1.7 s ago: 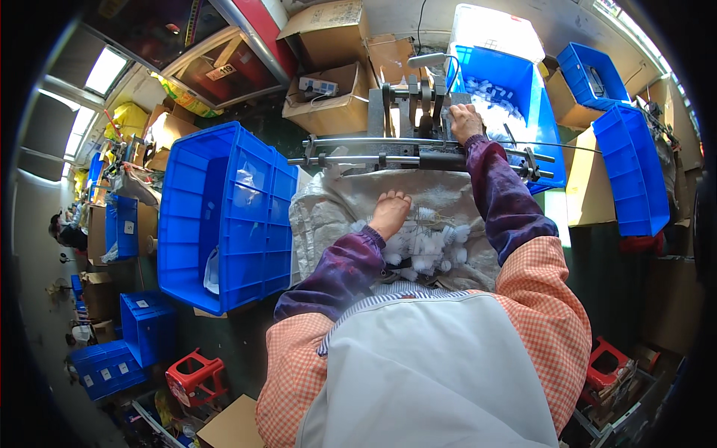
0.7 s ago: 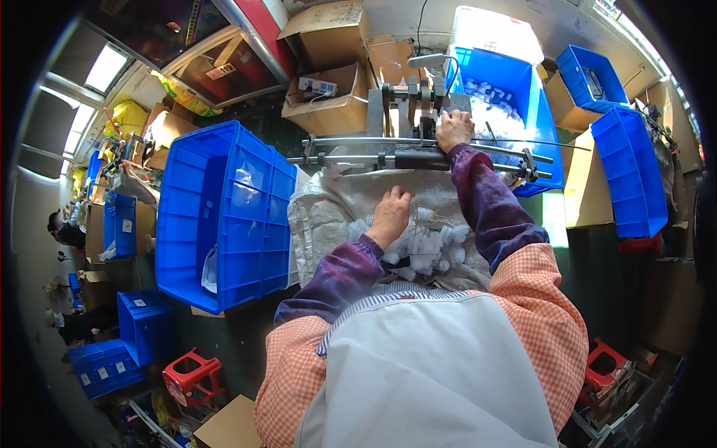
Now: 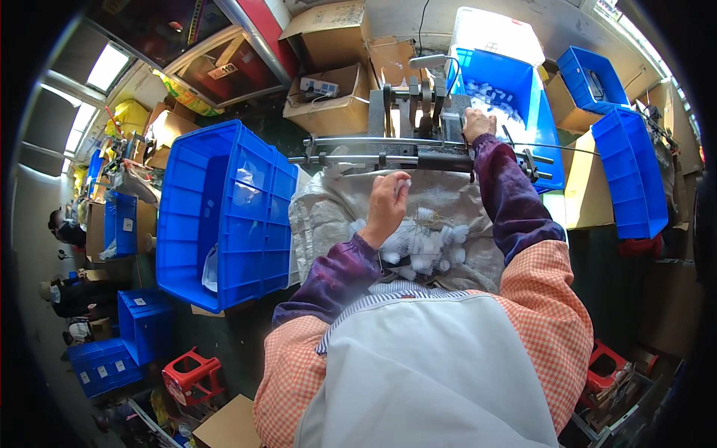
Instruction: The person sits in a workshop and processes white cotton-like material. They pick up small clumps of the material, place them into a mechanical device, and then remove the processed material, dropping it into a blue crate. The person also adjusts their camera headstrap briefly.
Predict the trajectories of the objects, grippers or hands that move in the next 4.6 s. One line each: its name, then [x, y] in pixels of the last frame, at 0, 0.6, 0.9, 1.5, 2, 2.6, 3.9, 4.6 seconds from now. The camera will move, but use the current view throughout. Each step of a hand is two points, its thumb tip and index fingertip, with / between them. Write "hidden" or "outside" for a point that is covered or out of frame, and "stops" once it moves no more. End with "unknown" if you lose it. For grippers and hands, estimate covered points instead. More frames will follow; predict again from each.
small white wire-stem brush: [403, 184] [440, 170] [451, 116] [447, 114] [442, 116] [446, 115] [455, 121] [441, 153]
left hand: [407, 186]/[408, 179] [434, 186]/[429, 175] [429, 225]/[429, 216] [423, 226]/[421, 221] [427, 223]/[431, 211] [428, 214]/[430, 203] [430, 224]/[432, 204] [431, 181]/[424, 171]
right hand: [469, 121]/[468, 116] [447, 169]/[439, 161] [456, 120]/[455, 114] [447, 116]/[449, 112] [451, 125]/[457, 120] [458, 126]/[460, 118] [461, 127]/[459, 122] [449, 159]/[444, 149]

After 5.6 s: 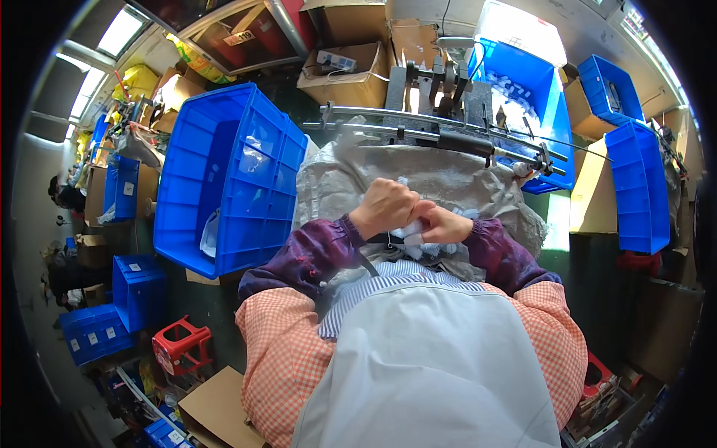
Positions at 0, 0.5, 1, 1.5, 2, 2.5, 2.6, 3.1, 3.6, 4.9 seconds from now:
small white wire-stem brush: [412, 228] [479, 103] [469, 101] [467, 99] [470, 101] [458, 102] [453, 100] [472, 102] hidden hidden
small white wire-stem brush: hidden hidden hidden hidden hidden [403, 190] [403, 189] [405, 183] [434, 176] [466, 99]
sliding machine carriage with black grip: [465, 143] [465, 143] [464, 141] [463, 141] [462, 142] [437, 138] [428, 137] [463, 142] stops
left hand: [428, 204]/[407, 207] [395, 216]/[403, 207] [393, 224]/[400, 213] [402, 221]/[404, 204] [408, 217]/[412, 205] [406, 197]/[407, 185] [406, 193]/[405, 181] [403, 178]/[400, 172] [430, 178]/[427, 171] [416, 176]/[415, 179]
right hand: [412, 242]/[400, 226] [482, 111]/[481, 104] [473, 105]/[471, 100] [470, 104]/[472, 101] [475, 105]/[478, 99] [459, 107]/[463, 102] [455, 107]/[459, 100] [486, 110]/[486, 102] [497, 123]/[495, 116] [469, 102]/[472, 100]

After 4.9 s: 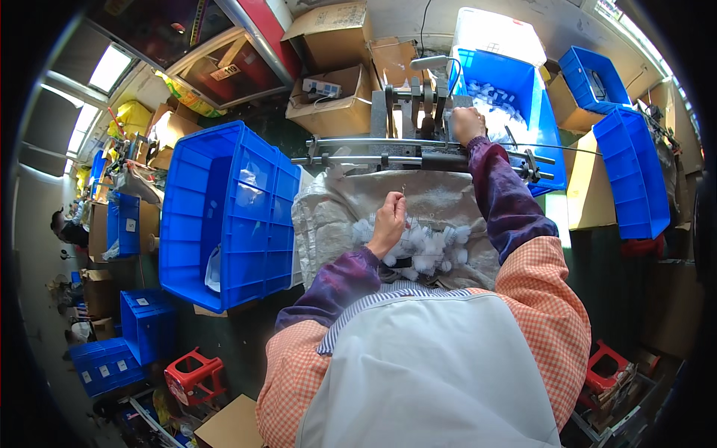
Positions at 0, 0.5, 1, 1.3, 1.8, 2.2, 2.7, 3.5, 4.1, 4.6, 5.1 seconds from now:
small white wire-stem brush: hidden hidden hidden [409, 209] [411, 202] [426, 195] [451, 135] [451, 116] [433, 119] [450, 116] hidden
small white wire-stem brush: hidden hidden hidden hidden hidden hidden hidden hidden hidden [404, 194] [434, 189]
sliding machine carriage with black grip: [447, 162] [447, 162] [446, 161] [421, 160] [444, 161] [448, 162] [448, 162] [447, 161] [411, 160] [445, 162] [445, 163]
left hand: [404, 200]/[404, 203] [404, 212]/[406, 211] [401, 210]/[404, 202] [404, 211]/[405, 203] [403, 203]/[404, 197] [418, 197]/[419, 190] [420, 206]/[410, 195] [408, 220]/[410, 208] [399, 205]/[403, 197] [398, 198]/[395, 189] [427, 192]/[425, 185]
right hand: [451, 118]/[454, 115] [450, 118]/[452, 115] [461, 126]/[465, 119] [441, 125]/[444, 119] [461, 123]/[463, 117] [500, 112]/[511, 101] [455, 141]/[452, 134] [457, 118]/[460, 113] [437, 123]/[441, 119] [466, 125]/[465, 117] [475, 139]/[473, 131]

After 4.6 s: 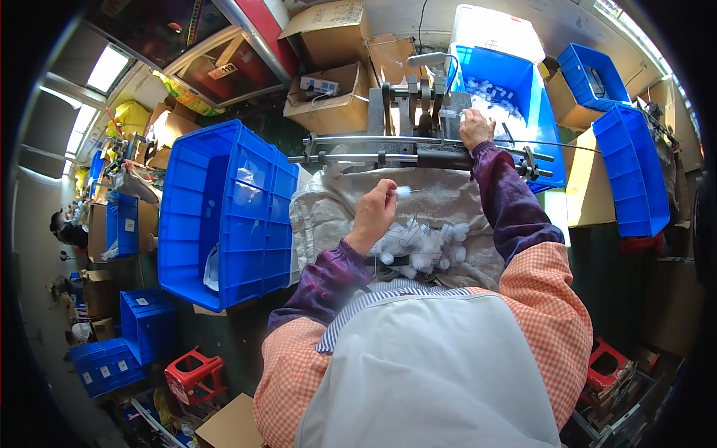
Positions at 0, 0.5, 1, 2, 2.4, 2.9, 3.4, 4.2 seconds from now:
small white wire-stem brush: [402, 192] [432, 186] [450, 115] [447, 113] [431, 114] [452, 114] hidden hidden
small white wire-stem brush: hidden hidden hidden hidden hidden [414, 195] [437, 183] [447, 113]
sliding machine carriage with black grip: [444, 159] [444, 160] [445, 159] [442, 159] [408, 158] [446, 160] stops
left hand: [396, 196]/[393, 187] [426, 189]/[423, 183] [399, 214]/[393, 199] [399, 207]/[396, 197] [404, 201]/[402, 190] [411, 196]/[406, 189] [431, 188]/[427, 181] [399, 228]/[393, 228]
right hand: [465, 122]/[464, 114] [474, 136]/[472, 128] [456, 118]/[455, 113] [457, 123]/[462, 117] [434, 121]/[437, 114] [468, 119]/[468, 115] [452, 176]/[441, 165] [450, 115]/[451, 111]

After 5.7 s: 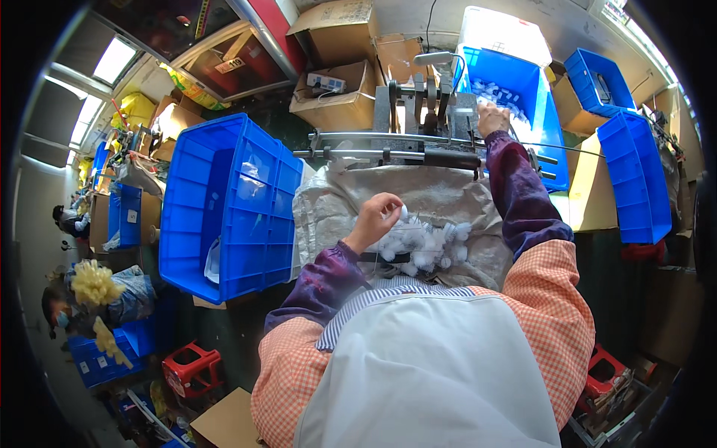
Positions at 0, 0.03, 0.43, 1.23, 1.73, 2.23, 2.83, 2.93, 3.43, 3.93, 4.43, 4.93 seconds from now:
small white wire-stem brush: [402, 212] [401, 209] [428, 187] [451, 112] [453, 113] [437, 114] [485, 107] hidden hidden hidden hidden hidden
small white wire-stem brush: hidden hidden hidden hidden hidden [408, 204] [417, 200] [423, 200] [458, 121] [451, 112] [454, 111] [442, 114]
sliding machine carriage with black grip: [451, 158] [451, 158] [451, 158] [448, 158] [448, 157] [415, 155] [449, 157] [449, 157] [449, 157] [446, 158] [448, 158] [420, 155]
left hand: [399, 209]/[401, 205] [397, 207]/[399, 204] [416, 188]/[417, 186] [414, 224]/[414, 215] [407, 214]/[408, 210] [408, 203]/[410, 198] [414, 197]/[413, 194] [417, 197]/[417, 194] [422, 228]/[417, 206] [406, 235]/[412, 227] [413, 252]/[423, 240] [411, 225]/[415, 221]
right hand: [483, 116]/[483, 110] [489, 115]/[488, 108] [445, 177]/[439, 172] [455, 115]/[456, 110] [464, 121]/[469, 115] [440, 120]/[444, 113] [490, 115]/[491, 109] [504, 114]/[507, 106] [460, 127]/[460, 123] [455, 114]/[457, 110] [458, 115]/[461, 110] [442, 120]/[446, 115]

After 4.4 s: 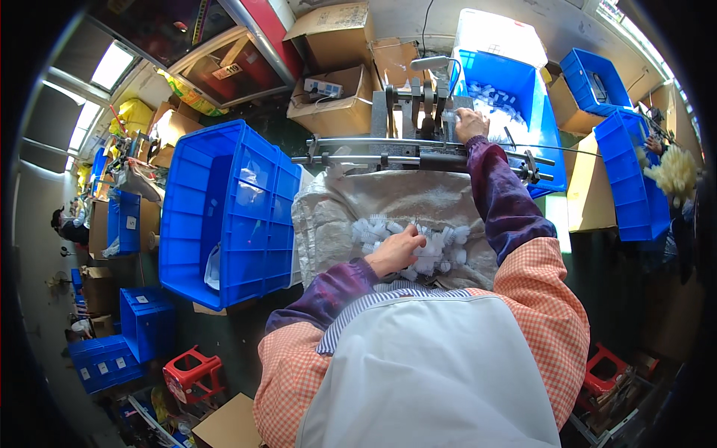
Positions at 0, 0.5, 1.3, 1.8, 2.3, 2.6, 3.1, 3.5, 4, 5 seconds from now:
small white wire-stem brush: hidden hidden [428, 212] [454, 133] [450, 118] [449, 118] [446, 116] [448, 117] [439, 117] [446, 118]
sliding machine carriage with black grip: [445, 162] [417, 161] [447, 163] [447, 163] [446, 163] [446, 163] [443, 162] [443, 162] [426, 160] [439, 162]
left hand: [412, 257]/[422, 244] [410, 231]/[413, 226] [417, 213]/[420, 207] [403, 212]/[401, 201] [385, 232]/[385, 224] [386, 224]/[388, 219] [393, 215]/[393, 211] [388, 212]/[391, 205] [399, 211]/[399, 202] [404, 210]/[401, 201]
right hand: [453, 119]/[457, 114] [437, 125]/[441, 119] [499, 113]/[504, 102] [455, 136]/[455, 132] [452, 120]/[454, 116] [452, 120]/[454, 115] [451, 120]/[452, 114] [456, 126]/[462, 121] [446, 127]/[449, 119] [457, 127]/[459, 119]

